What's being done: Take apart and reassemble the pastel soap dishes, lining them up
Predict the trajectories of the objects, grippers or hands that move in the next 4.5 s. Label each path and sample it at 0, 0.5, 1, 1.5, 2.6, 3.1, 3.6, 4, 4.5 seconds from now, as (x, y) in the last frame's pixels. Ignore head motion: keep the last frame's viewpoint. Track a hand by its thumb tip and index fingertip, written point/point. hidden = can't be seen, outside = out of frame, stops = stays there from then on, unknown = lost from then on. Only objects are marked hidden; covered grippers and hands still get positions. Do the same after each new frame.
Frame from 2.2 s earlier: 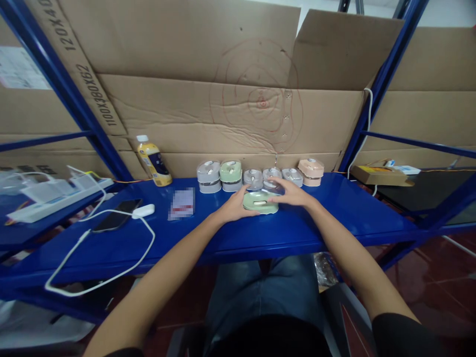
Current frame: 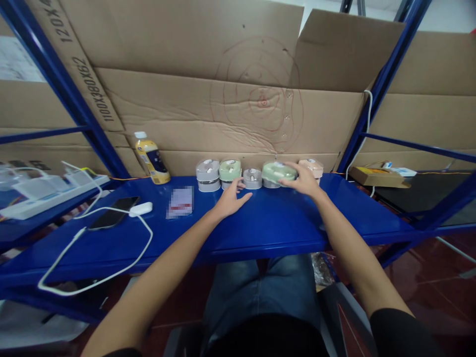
green soap dish: (278, 174) (289, 167) stops
lavender soap dish: (252, 178) (252, 178) (250, 178) (254, 194) (258, 201) (261, 202) (259, 201) (257, 193) (251, 178)
clear soap dish lid: hidden hidden hidden (254, 190) (280, 173) (262, 197) (259, 197) (257, 189) hidden
left hand: (251, 194)/(246, 179) (252, 196)/(249, 183) (246, 191)/(243, 181) (253, 198)/(245, 178) (260, 211)/(257, 189) (263, 218)/(251, 179) (261, 216)/(252, 181) (241, 190)/(240, 179) (217, 179)/(217, 172)
right hand: (278, 181)/(281, 163) (283, 168)/(294, 162) (248, 193)/(248, 174) (250, 207)/(254, 186) (276, 179)/(279, 166) (267, 212)/(258, 189) (258, 214)/(253, 189) (262, 206)/(259, 185) (235, 176)/(243, 167)

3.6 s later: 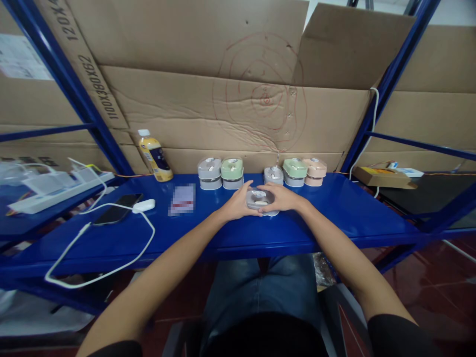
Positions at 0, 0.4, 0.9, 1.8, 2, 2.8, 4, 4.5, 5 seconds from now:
green soap dish: (232, 168) (232, 168) (231, 169) (259, 190) (261, 203) (261, 193) (266, 200) (264, 202) (271, 164)
lavender soap dish: (260, 200) (259, 192) (253, 177) stops
clear soap dish lid: hidden hidden hidden (260, 184) (261, 198) (287, 171) (268, 194) (265, 197) (272, 159)
left hand: (263, 216)/(254, 180) (243, 190)/(242, 178) (219, 177)/(219, 171) (248, 184)/(236, 169) (256, 214)/(256, 186) (258, 197)/(259, 195) (266, 216)/(258, 182) (263, 219)/(261, 188) (246, 188)/(240, 170)
right hand: (260, 213)/(255, 188) (264, 206)/(261, 184) (237, 175)/(245, 166) (263, 196)/(256, 176) (273, 217)/(259, 189) (282, 174)/(285, 167) (267, 211)/(259, 189) (267, 217)/(256, 190) (267, 174)/(278, 158)

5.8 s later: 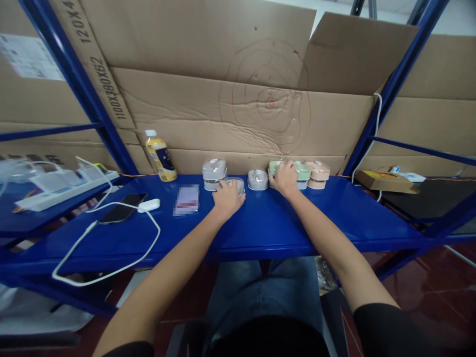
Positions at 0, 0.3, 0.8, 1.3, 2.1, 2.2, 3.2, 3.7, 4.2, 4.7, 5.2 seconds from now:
lavender soap dish: (234, 186) (253, 199) (266, 205) (261, 181) (267, 203) (266, 203) (242, 195) (237, 181) stops
lavender soap dish: (214, 169) (214, 169) (214, 169) (214, 169) (214, 169) (214, 169) (217, 168) (214, 164) (259, 202) (260, 203) (247, 179)
clear soap dish lid: hidden (252, 195) (270, 192) (294, 175) (267, 199) (266, 199) (242, 191) hidden hidden hidden hidden
clear soap dish lid: hidden hidden hidden hidden hidden hidden hidden hidden (260, 198) (285, 175) (288, 171)
left hand: (245, 195)/(235, 185) (251, 212)/(257, 191) (260, 220)/(262, 187) (254, 188)/(256, 187) (266, 219)/(265, 190) (266, 219)/(264, 190) (224, 170)/(209, 159) (224, 169)/(205, 160) (257, 215)/(260, 191) (257, 212)/(260, 204) (241, 186)/(244, 181)
right hand: (271, 176)/(283, 164) (270, 173)/(278, 167) (271, 207)/(267, 187) (289, 178)/(290, 172) (266, 217)/(259, 191) (266, 217)/(259, 192) (243, 209)/(245, 187) (237, 190)/(243, 177) (263, 219)/(255, 191) (280, 179)/(280, 173) (283, 175)/(281, 166)

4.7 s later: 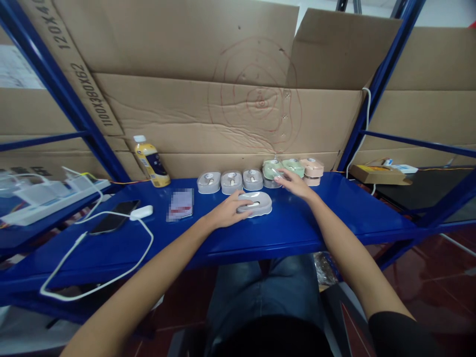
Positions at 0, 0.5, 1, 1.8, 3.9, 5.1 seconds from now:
lavender soap dish: (254, 203) (241, 180) (257, 200) (259, 204) (254, 169) (254, 169)
lavender soap dish: (209, 182) (209, 182) (209, 182) (209, 182) (208, 174) (256, 202)
clear soap dish lid: (278, 174) (281, 170) (259, 195) (260, 199) hidden hidden
clear soap dish lid: hidden hidden hidden hidden (208, 170) (282, 178)
left hand: (252, 212)/(255, 204) (234, 187)/(238, 182) (257, 214)/(247, 183) (259, 221)/(255, 187) (216, 178)/(199, 172) (255, 210)/(257, 203)
right hand: (273, 178)/(273, 172) (275, 174)/(274, 165) (262, 211)/(252, 189) (262, 217)/(250, 193) unknown

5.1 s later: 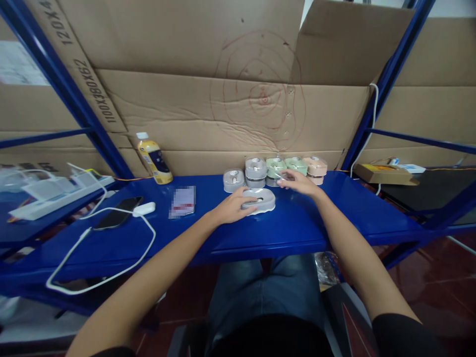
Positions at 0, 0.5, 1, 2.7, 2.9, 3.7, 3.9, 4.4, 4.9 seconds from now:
green soap dish: (296, 166) (296, 166) (296, 166) (295, 168) (287, 168) (273, 167) stops
green soap dish: (275, 167) (275, 167) (275, 167) (274, 168) (267, 168) (253, 168) stops
lavender soap dish: (255, 183) hidden hidden (255, 184) (247, 185) (234, 185) stops
lavender soap dish: (234, 180) (234, 180) (234, 180) (236, 186) (228, 186) (208, 187) stops
lavender soap dish: (256, 168) (256, 168) (256, 168) (253, 168) (246, 169) (231, 169) stops
lavender soap dish: (258, 200) (250, 180) (260, 196) (233, 169) (225, 170) (208, 170) stops
lavender soap dish: (273, 182) (273, 182) hidden (274, 183) (266, 183) (253, 184) stops
lavender soap dish: (296, 181) (296, 181) (296, 181) (293, 181) (286, 181) (274, 182) stops
peach soap dish: (316, 166) (316, 166) (316, 166) (314, 166) (306, 167) (296, 164) (309, 147) (259, 200) (259, 202)
peach soap dish: (316, 180) (316, 180) (316, 180) (312, 180) (305, 181) (292, 177) stops
clear soap dish lid: (284, 177) (286, 166) (261, 191) hidden hidden hidden hidden hidden hidden
left hand: (257, 208)/(259, 202) (245, 190)/(246, 184) (262, 212)/(253, 179) (233, 163)/(225, 167) (223, 165)/(216, 167) (241, 177)/(236, 168) (263, 191)/(261, 181) (256, 213)/(254, 185) (261, 213)/(256, 182)
right hand: (275, 183)/(276, 175) (283, 167)/(279, 166) (265, 209)/(256, 184) (324, 158)/(314, 163) (314, 161)/(308, 163) (290, 169)/(304, 157) (305, 155)/(320, 144) (273, 211)/(260, 186) (262, 200)/(260, 181)

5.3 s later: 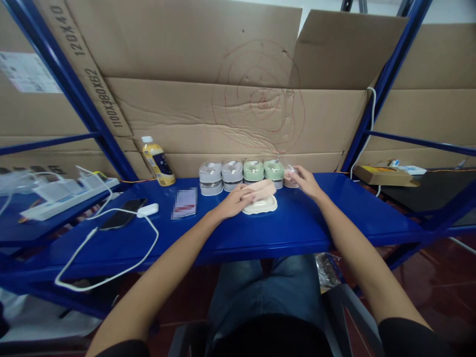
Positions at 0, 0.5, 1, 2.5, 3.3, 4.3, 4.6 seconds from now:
peach soap dish: (260, 190) (259, 197) (264, 200) (309, 177) stops
peach soap dish: (291, 179) (291, 179) (291, 179) (293, 179) (264, 207) stops
clear soap dish lid: (292, 175) (280, 178) (265, 196) hidden hidden hidden hidden
clear soap dish lid: hidden hidden hidden hidden (275, 186) (277, 192) (267, 200)
left hand: (254, 195)/(258, 195) (258, 204)/(258, 193) (267, 216)/(258, 181) (261, 212)/(259, 195) (265, 224)/(267, 194) (264, 222)/(265, 194) (265, 223)/(261, 184)
right hand: (288, 172)/(287, 170) (274, 188)/(274, 173) (261, 212)/(256, 189) (290, 186)/(290, 174) (268, 200)/(268, 175) (274, 210)/(268, 184) (267, 220)/(256, 191)

